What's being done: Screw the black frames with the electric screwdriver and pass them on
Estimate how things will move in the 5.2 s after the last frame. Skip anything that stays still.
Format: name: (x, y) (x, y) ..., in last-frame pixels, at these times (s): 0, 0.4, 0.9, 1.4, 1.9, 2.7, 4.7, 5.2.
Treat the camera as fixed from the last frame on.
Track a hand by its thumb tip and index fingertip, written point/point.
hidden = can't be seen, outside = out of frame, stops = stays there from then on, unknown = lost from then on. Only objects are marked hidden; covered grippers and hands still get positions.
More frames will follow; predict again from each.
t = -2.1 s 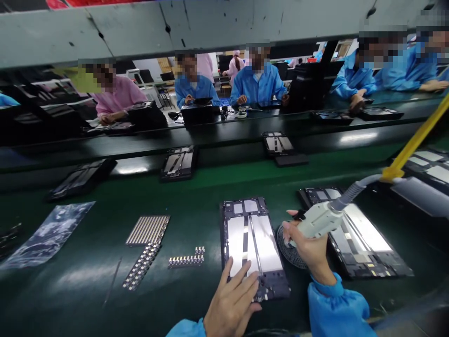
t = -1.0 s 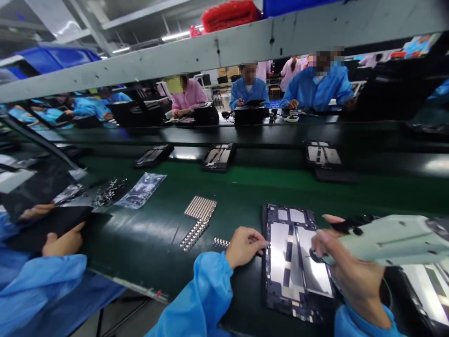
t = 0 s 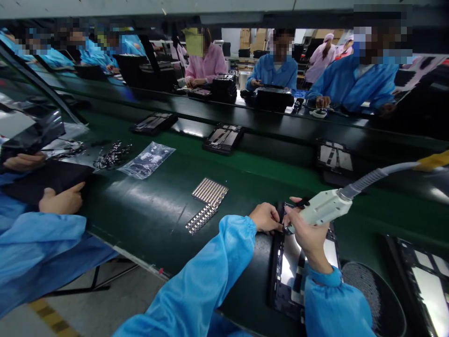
white electric screwdriver: (324, 208) (313, 214) outside (428, 280) (412, 270) (316, 198) hidden hidden
black tablet frame with silver panels: (298, 262) (298, 262) (298, 262) (298, 262) (298, 262) (298, 262) (235, 144) (227, 138)
black tablet frame with silver panels: (335, 156) (335, 156) (335, 156) (335, 156) (335, 156) (335, 156) (335, 156) (270, 140)
short strip of small metal clips: (235, 235) (235, 235) (243, 234) (246, 235) (235, 233) (224, 231) stops
left hand: (284, 231)/(278, 225) (248, 215)/(252, 216) (247, 239)/(246, 231) (250, 239)/(246, 243) (254, 250)/(257, 245) (252, 234)/(256, 228) (221, 161)/(227, 153) (258, 168)/(269, 152)
right hand: (285, 205)/(292, 200) (277, 210)/(283, 207) (382, 252)/(396, 251) (370, 252)/(374, 247) (366, 253)/(371, 247) (283, 199)/(288, 193) unknown

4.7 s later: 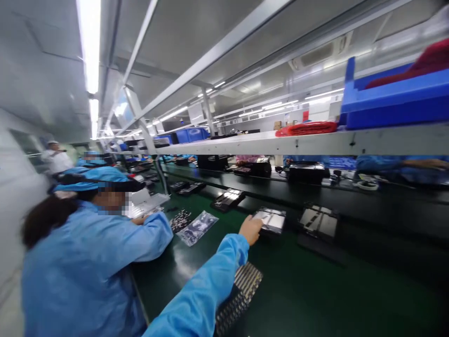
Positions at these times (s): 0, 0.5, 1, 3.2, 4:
black tablet frame with silver panels: (270, 220) (234, 211) stops
black tablet frame with silver panels: (319, 222) (312, 215) (353, 267) outside outside
left hand: (258, 236)/(264, 227) (300, 249)/(311, 229) (320, 294)/(338, 277) outside outside

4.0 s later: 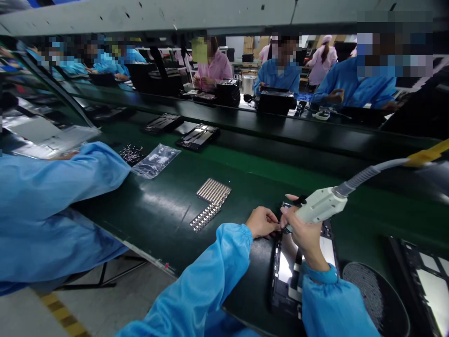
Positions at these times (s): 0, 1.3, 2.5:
white electric screwdriver: (320, 206) outside (319, 195)
left hand: (281, 229)/(278, 226) (253, 229)/(248, 222) (258, 237)/(261, 239)
right hand: (283, 206)/(288, 197) (392, 274)/(403, 276) (289, 201)/(293, 194)

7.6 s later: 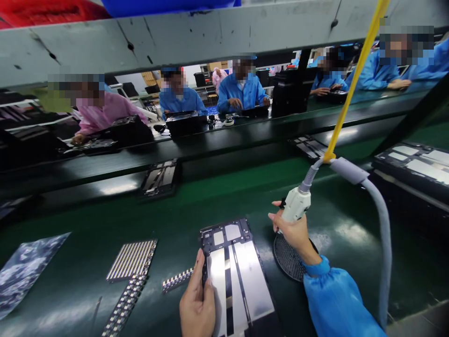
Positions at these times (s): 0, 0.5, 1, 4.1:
white electric screwdriver: (295, 206) (305, 209) (283, 227) hidden
left hand: (213, 277)/(202, 254) (190, 276)/(191, 268) (209, 274)/(212, 276) (187, 321)/(190, 321)
right hand: (271, 213)/(275, 205) (274, 214)/(279, 213) (241, 242)/(246, 223) unknown

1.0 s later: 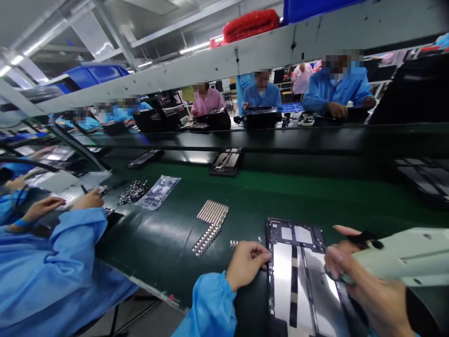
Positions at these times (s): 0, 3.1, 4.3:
white electric screwdriver: (407, 257) hidden (326, 216)
left hand: (270, 255)/(271, 259) (249, 278)/(250, 280) (264, 275)/(267, 265)

